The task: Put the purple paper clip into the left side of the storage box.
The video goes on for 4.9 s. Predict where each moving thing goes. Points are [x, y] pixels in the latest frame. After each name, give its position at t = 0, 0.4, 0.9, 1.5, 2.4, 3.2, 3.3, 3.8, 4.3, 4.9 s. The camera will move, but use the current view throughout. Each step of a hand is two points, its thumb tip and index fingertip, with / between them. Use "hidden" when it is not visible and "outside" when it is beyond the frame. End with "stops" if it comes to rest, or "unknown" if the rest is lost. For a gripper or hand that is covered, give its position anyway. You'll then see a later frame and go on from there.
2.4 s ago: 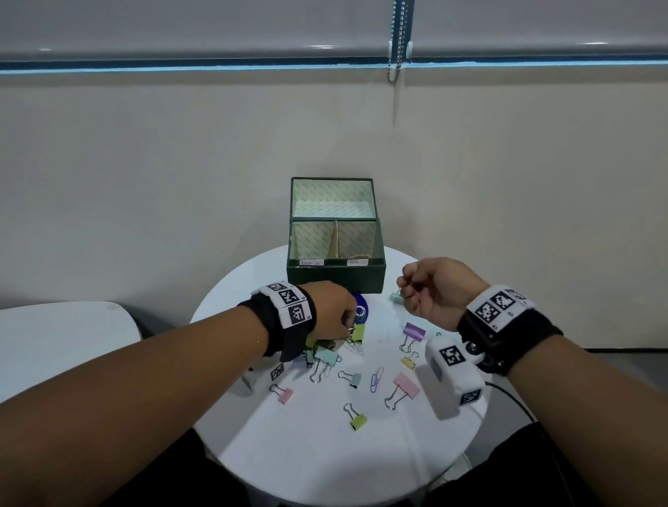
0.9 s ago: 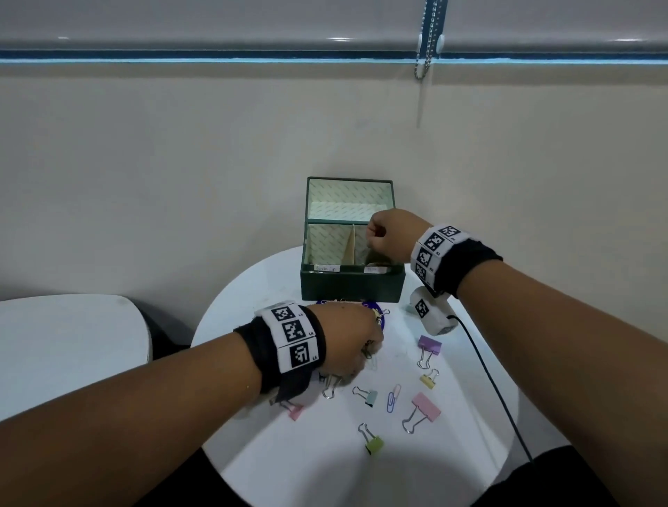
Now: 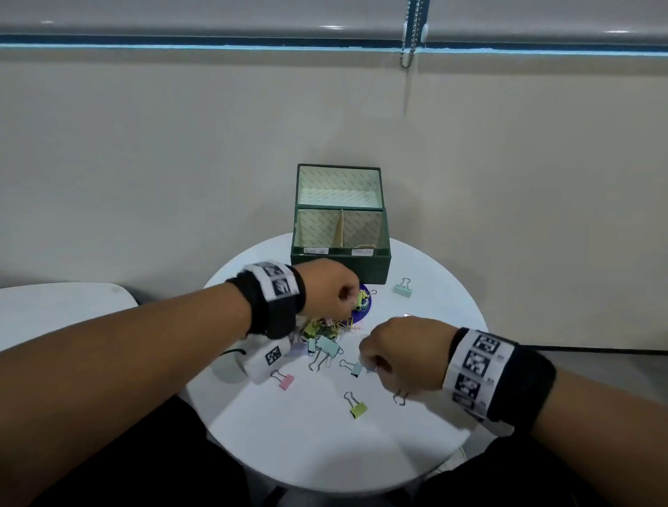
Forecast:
left hand: [350, 303]/[345, 308] [307, 255]/[309, 257] [348, 220]/[350, 224] [287, 285]/[290, 285] [320, 336]/[329, 300] [309, 306]/[312, 295] [305, 306]/[302, 298] [296, 299]/[297, 301] [294, 285]/[293, 293] [304, 294]/[300, 299]
right hand: [386, 364]/[369, 369] [379, 298]/[382, 297] [370, 319]/[364, 325] [369, 226]/[370, 232] [357, 283]/[348, 285] [350, 290]/[346, 290] [338, 296]/[339, 290] [359, 323]/[343, 309] [355, 277]/[354, 268] [363, 319]/[361, 317]

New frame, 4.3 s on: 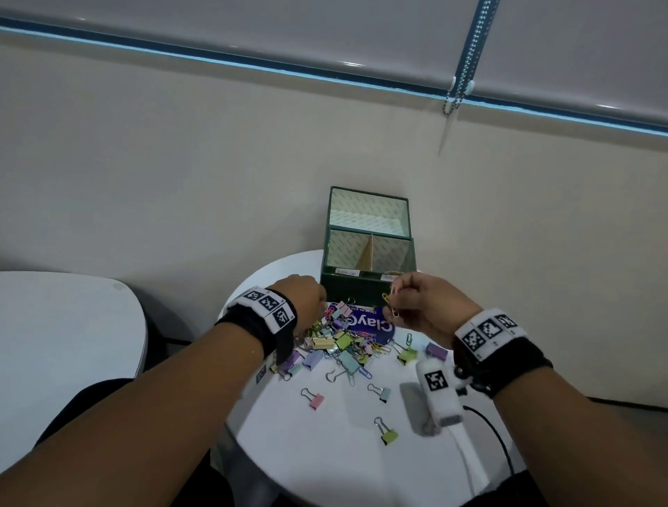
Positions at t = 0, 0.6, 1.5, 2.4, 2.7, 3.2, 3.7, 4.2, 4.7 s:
left hand: [322, 303]/[319, 310] [332, 313]/[326, 317] [335, 299]/[336, 304] [401, 246]/[396, 249] [413, 300]/[407, 298] [418, 393]/[409, 398] [359, 357]/[357, 356] [314, 340]/[324, 330] [352, 380]/[350, 382]
right hand: [390, 302]/[390, 293] [390, 344]/[388, 343] [394, 258]/[382, 251] [419, 340]/[412, 341] [433, 352]/[426, 351] [440, 326]/[424, 326] [397, 352]/[395, 362] [365, 378]/[362, 370] [386, 345]/[395, 349]

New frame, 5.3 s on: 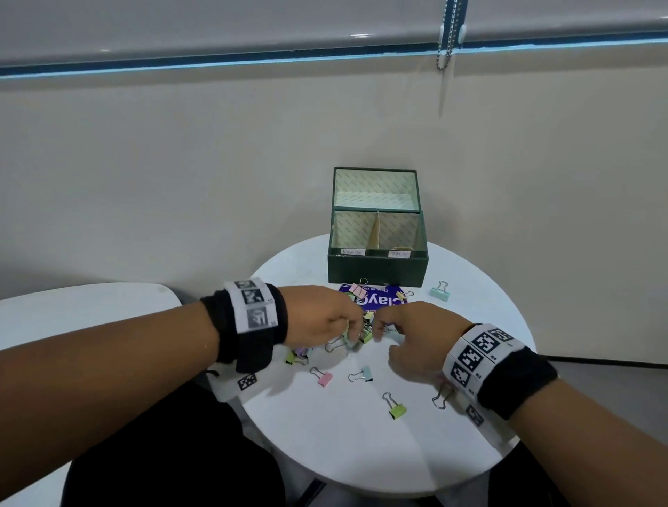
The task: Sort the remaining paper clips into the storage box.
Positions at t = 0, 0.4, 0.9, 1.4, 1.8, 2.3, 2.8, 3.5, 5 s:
left hand: [342, 324]/[355, 341] [339, 350]/[341, 354] [366, 336]/[365, 334] [395, 229]/[412, 232] [324, 253]/[336, 248] [319, 288]/[308, 282] [345, 328]/[333, 297] [307, 300]/[319, 269] [347, 330]/[357, 321]
right hand: [395, 348]/[378, 341] [383, 347]/[383, 335] [395, 345]/[381, 339] [394, 336]/[398, 344] [399, 312]/[399, 319] [388, 231]/[390, 233] [365, 330]/[352, 303] [361, 290]/[350, 292] [379, 308]/[379, 314]

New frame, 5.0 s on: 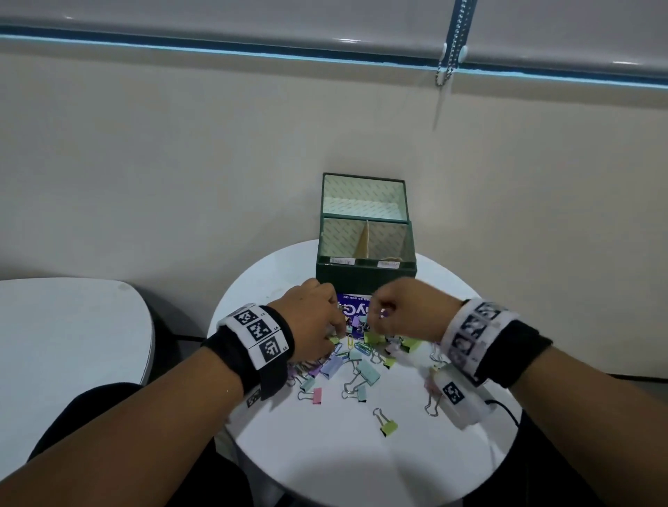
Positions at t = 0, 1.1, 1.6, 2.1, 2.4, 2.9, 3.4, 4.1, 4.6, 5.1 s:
left hand: [339, 342]/[348, 333] [337, 308]/[339, 314] [338, 305]/[337, 309] [375, 231]/[370, 235] [383, 241]/[384, 239] [373, 338]/[398, 303] [344, 326]/[341, 323] [357, 335]/[365, 332] [352, 307]/[362, 324] [360, 318]/[356, 317]
right hand: [373, 320]/[373, 326] [398, 239]/[404, 242] [393, 270]/[383, 269] [397, 322]/[390, 318] [405, 326]/[393, 323] [413, 316]/[409, 319] [389, 340]/[382, 327] [406, 316]/[405, 301] [385, 336]/[378, 334] [382, 343]/[386, 336]

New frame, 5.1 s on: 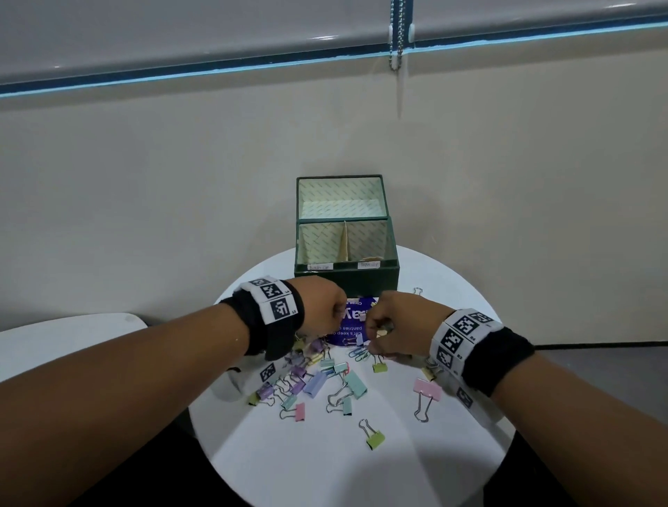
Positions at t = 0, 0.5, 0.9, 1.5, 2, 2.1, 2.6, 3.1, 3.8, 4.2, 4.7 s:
left hand: [342, 325]/[338, 324] [358, 341]/[347, 340] [344, 323]/[338, 325] [363, 238]/[373, 235] [353, 346]/[348, 341] [358, 350]/[362, 345] [340, 354]/[344, 360] [343, 359]/[353, 362] [351, 228]/[363, 230] [304, 323]/[305, 299] [306, 347]/[302, 314]
right hand: [368, 349]/[371, 340] [371, 352]/[368, 344] [365, 349]/[367, 344] [371, 349]/[378, 351] [369, 266]/[374, 268] [370, 244]/[373, 243] [386, 246]/[382, 250] [394, 332]/[387, 332] [393, 302]/[392, 306] [373, 238]/[369, 240] [330, 344]/[329, 328]

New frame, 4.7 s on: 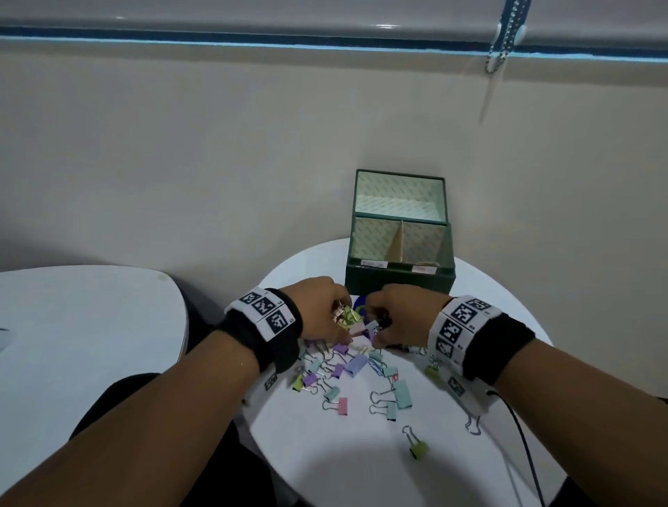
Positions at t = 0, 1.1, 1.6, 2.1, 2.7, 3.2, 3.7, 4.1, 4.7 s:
left hand: [351, 341]/[347, 307] [332, 302]/[337, 290] [364, 373]/[365, 357] [381, 376]/[382, 362] [377, 350]/[372, 349] [370, 342]/[368, 343] [372, 333]/[369, 333] [372, 330]/[368, 331] [423, 234]/[419, 240]
right hand: [374, 342]/[376, 326] [375, 352]/[374, 348] [380, 350]/[380, 356] [389, 360]/[405, 363] [406, 375]/[410, 371] [416, 365]/[418, 365] [411, 271]/[412, 272] [429, 250]/[415, 238] [459, 313]/[441, 311]

